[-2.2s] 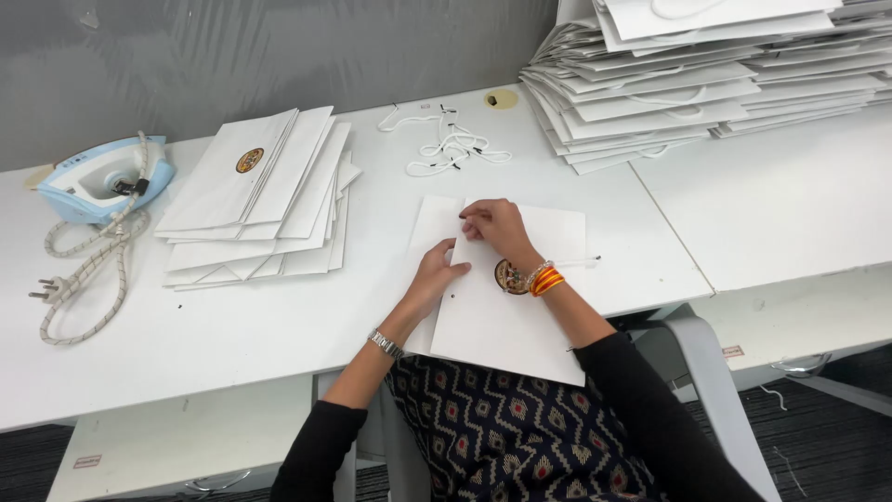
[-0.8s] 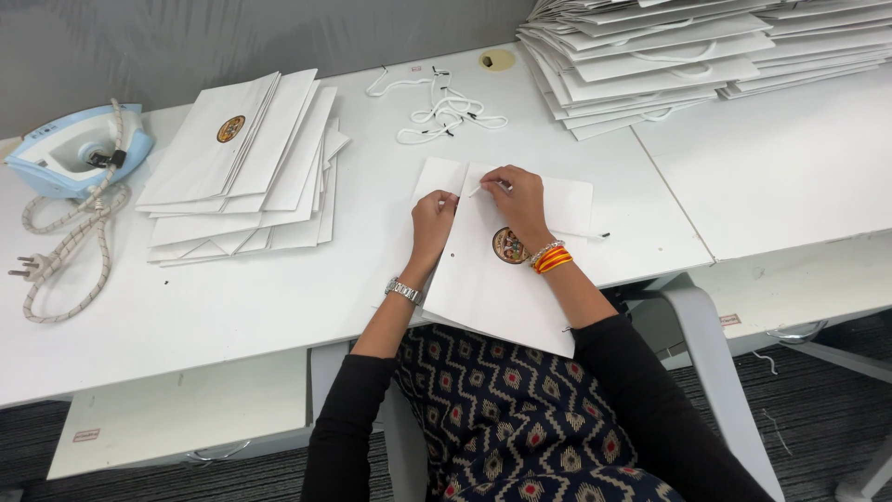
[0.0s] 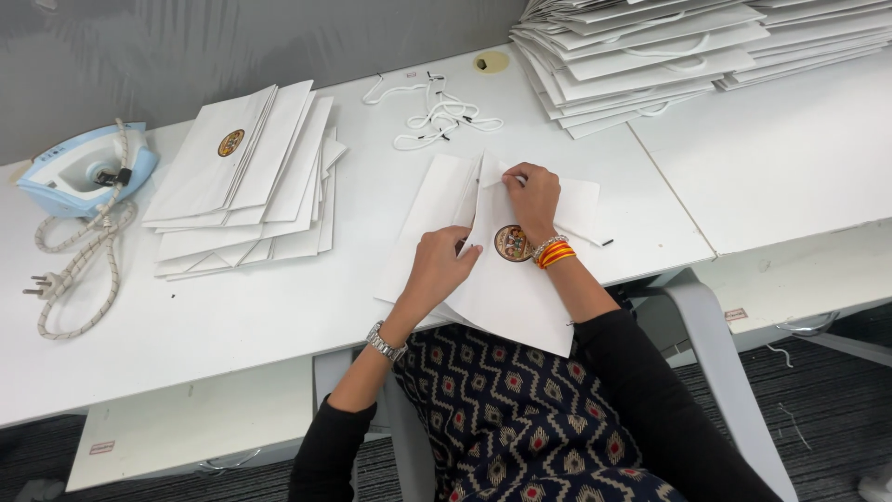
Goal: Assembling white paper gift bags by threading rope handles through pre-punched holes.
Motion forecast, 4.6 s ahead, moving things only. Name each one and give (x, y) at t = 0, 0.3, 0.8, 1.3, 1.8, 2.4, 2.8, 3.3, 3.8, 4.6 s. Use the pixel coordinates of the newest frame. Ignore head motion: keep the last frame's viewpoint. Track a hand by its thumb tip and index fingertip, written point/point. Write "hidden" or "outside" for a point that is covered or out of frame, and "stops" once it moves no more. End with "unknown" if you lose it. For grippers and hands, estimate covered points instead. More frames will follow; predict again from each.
white paper gift bag with round logo: (493, 254) (500, 250) stops
white rope handle with black tips: (546, 216) (540, 212) (506, 166) (463, 195) (400, 251) (358, 262) (350, 275) (381, 267) (399, 262) (419, 257)
left hand: (478, 248)/(467, 236) (454, 243)/(460, 243) (453, 235)/(454, 245) (451, 238)/(454, 245) (456, 244)/(459, 240) (456, 243)/(461, 236) (454, 246)/(469, 237) (452, 249)/(467, 235) (459, 245)/(466, 238) (459, 230)/(464, 235)
right hand: (506, 176)/(507, 175) (503, 178)/(504, 176) (560, 145)/(556, 142) (535, 177)/(524, 144) (483, 203)/(485, 197) (478, 229)/(471, 227) (462, 250)/(459, 245) (456, 251)/(454, 249) (468, 242)/(467, 233) (495, 214)/(487, 223)

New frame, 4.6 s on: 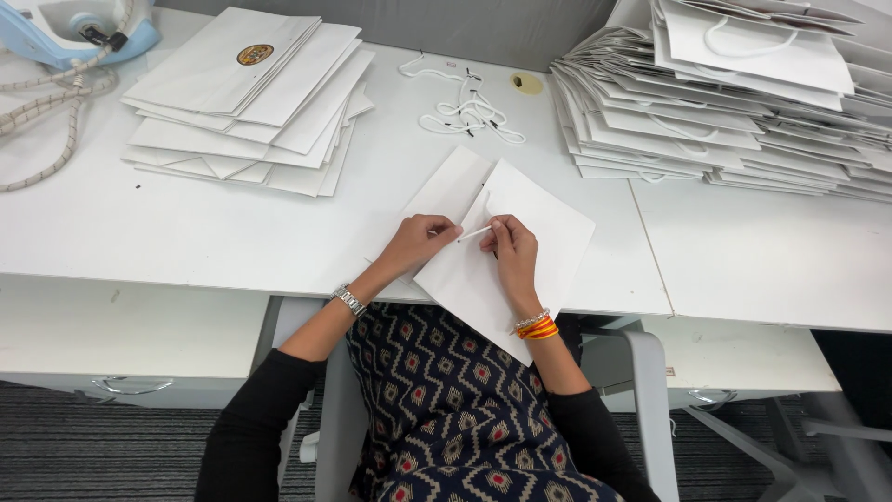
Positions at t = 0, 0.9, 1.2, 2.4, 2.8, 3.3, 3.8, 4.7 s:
white paper gift bag with round logo: (491, 254) (485, 262) (482, 262) (493, 263) (483, 270) (474, 276) (472, 286) (472, 287)
white rope handle with black tips: (485, 229) (443, 297) stops
white rope handle with black tips: hidden (448, 128) (440, 122) (533, 100) (518, 134) (513, 188) (508, 223) (508, 250)
left hand: (457, 224)/(456, 231) (455, 256)/(445, 251) (457, 256)/(435, 254) (444, 231)/(453, 230) (441, 255)/(443, 258) (429, 250)/(448, 244) (463, 313)/(466, 257) (481, 316)/(490, 275)
right hand: (496, 221)/(485, 227) (464, 144)/(460, 135) (442, 138)/(442, 132) (554, 38)/(529, 44) (519, 129)/(521, 136) (528, 148)/(524, 167) (498, 230)/(491, 232) (500, 259)/(491, 257)

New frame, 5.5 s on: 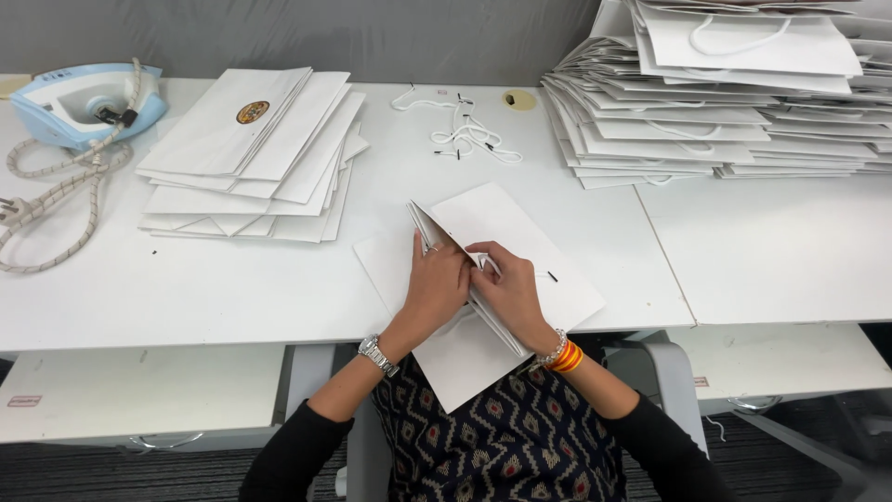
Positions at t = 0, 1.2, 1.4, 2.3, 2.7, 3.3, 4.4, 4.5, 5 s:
white rope handle with black tips: (502, 264) (483, 241) (485, 242) (499, 241) (512, 226) (572, 234) (492, 248) stops
left hand: (467, 262)/(468, 271) (439, 246)/(433, 234) (439, 244)/(432, 233) (445, 243)/(441, 251) (468, 271)/(455, 245) (463, 282)/(461, 252) (460, 297)/(463, 283) stops
right hand: (477, 269)/(471, 248) (448, 222)/(437, 224) (446, 225)/(436, 226) (452, 224)/(452, 227) (510, 218)/(509, 219) (706, 233)/(704, 232) (479, 284)/(474, 279) (482, 285)/(476, 280) (476, 292)/(473, 289)

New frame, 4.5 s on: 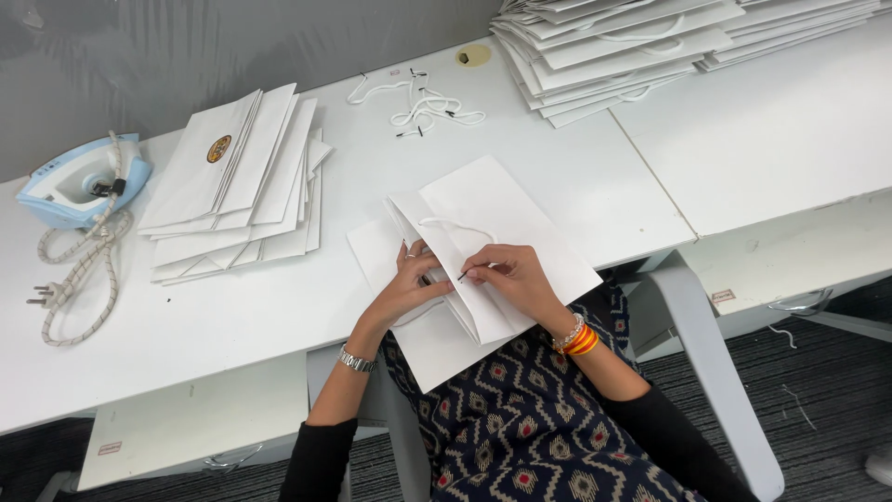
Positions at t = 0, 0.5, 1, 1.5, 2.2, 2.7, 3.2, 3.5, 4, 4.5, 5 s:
white paper gift bag with round logo: (471, 271) (472, 271) (472, 271) (469, 272) (468, 273) (466, 274) (454, 277) (453, 280) (461, 288) (471, 222) outside
white rope handle with black tips: (474, 233) (474, 232) (476, 232) (474, 231) (476, 231) (466, 247) (542, 247) (558, 245) hidden hidden hidden
left hand: (457, 288)/(461, 272) (452, 288)/(458, 277) (458, 297)/(459, 281) (456, 298)/(456, 282) (456, 284)/(455, 287) (462, 292)/(459, 288) (460, 292)/(462, 285) (463, 285)/(458, 290) (506, 325)/(486, 271) (461, 300)/(440, 247) (456, 293)/(448, 254)
right hand: (470, 272)/(463, 268) (464, 281)/(460, 278) (464, 277)/(461, 277) (461, 288)/(454, 283) (465, 271)/(469, 270) (473, 266)/(474, 265) (547, 228)/(555, 229) (570, 223)/(579, 226) (562, 265)/(585, 279) (593, 217)/(591, 188) outside

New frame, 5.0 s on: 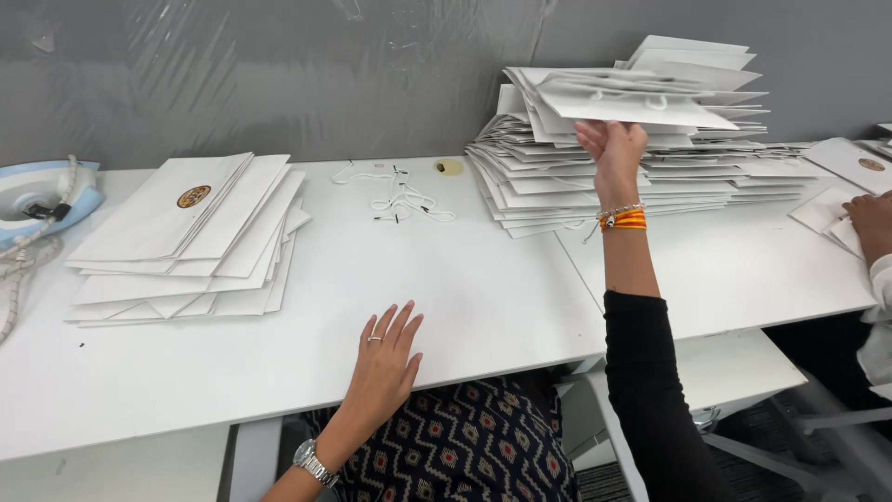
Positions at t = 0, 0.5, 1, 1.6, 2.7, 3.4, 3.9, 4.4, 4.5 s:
white paper gift bag with round logo: (630, 100) (609, 130) stops
white paper gift bag with round logo: (178, 208) (178, 208) (178, 208) (181, 212) (259, 190) (377, 335) (380, 332) (397, 327) (397, 326)
white rope handle with black tips: hidden hidden (432, 225) (478, 322) (523, 307) (527, 297) (544, 299) (521, 327) (522, 327)
left hand: (419, 352)/(417, 315) (416, 359)/(417, 327) (413, 363)/(414, 332) (242, 248)/(209, 232) (146, 187)/(164, 189) (326, 321)/(320, 322) (318, 323)/(315, 325) (357, 309)/(344, 306) (359, 304)/(349, 296)
right hand: (614, 117)/(608, 112) (530, 173)/(521, 175) (453, 254)/(448, 249) (492, 330)/(497, 333) (543, 322)/(553, 322) (519, 304)/(512, 290) (523, 292)/(526, 292) (441, 335)/(437, 331) (442, 340)/(439, 335)

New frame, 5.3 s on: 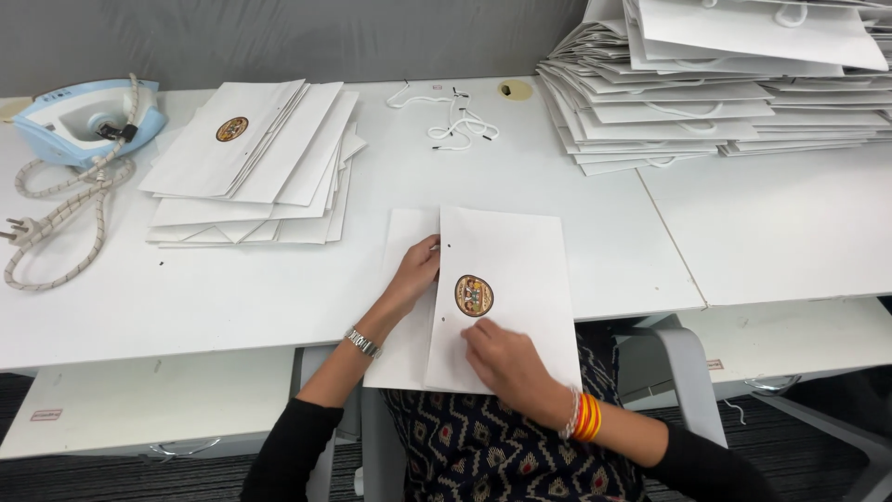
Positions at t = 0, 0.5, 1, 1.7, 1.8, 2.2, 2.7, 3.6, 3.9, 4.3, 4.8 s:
white rope handle with black tips: (527, 368) (515, 328) (512, 320) (512, 291) (531, 275) (579, 254) (518, 264) (502, 269) (503, 270) (507, 277) (513, 289)
left hand: (448, 248)/(456, 242) (446, 252)/(451, 243) (438, 255)/(440, 257) (436, 267)/(445, 264) (433, 284)/(447, 268) (449, 314)/(459, 292) (451, 335)/(463, 311) (444, 324)/(460, 305) (437, 323)/(430, 322) (442, 308)/(457, 303) (457, 303)/(455, 292)
right hand: (470, 347)/(469, 338) (461, 248)/(456, 244) (455, 251)/(456, 244) (482, 237)/(479, 240) (510, 239)/(501, 236) (714, 256)/(707, 249) (515, 300)/(504, 291) (463, 316)/(466, 315) (466, 314)/(466, 302) (499, 287)/(505, 287) (481, 210)/(477, 203)

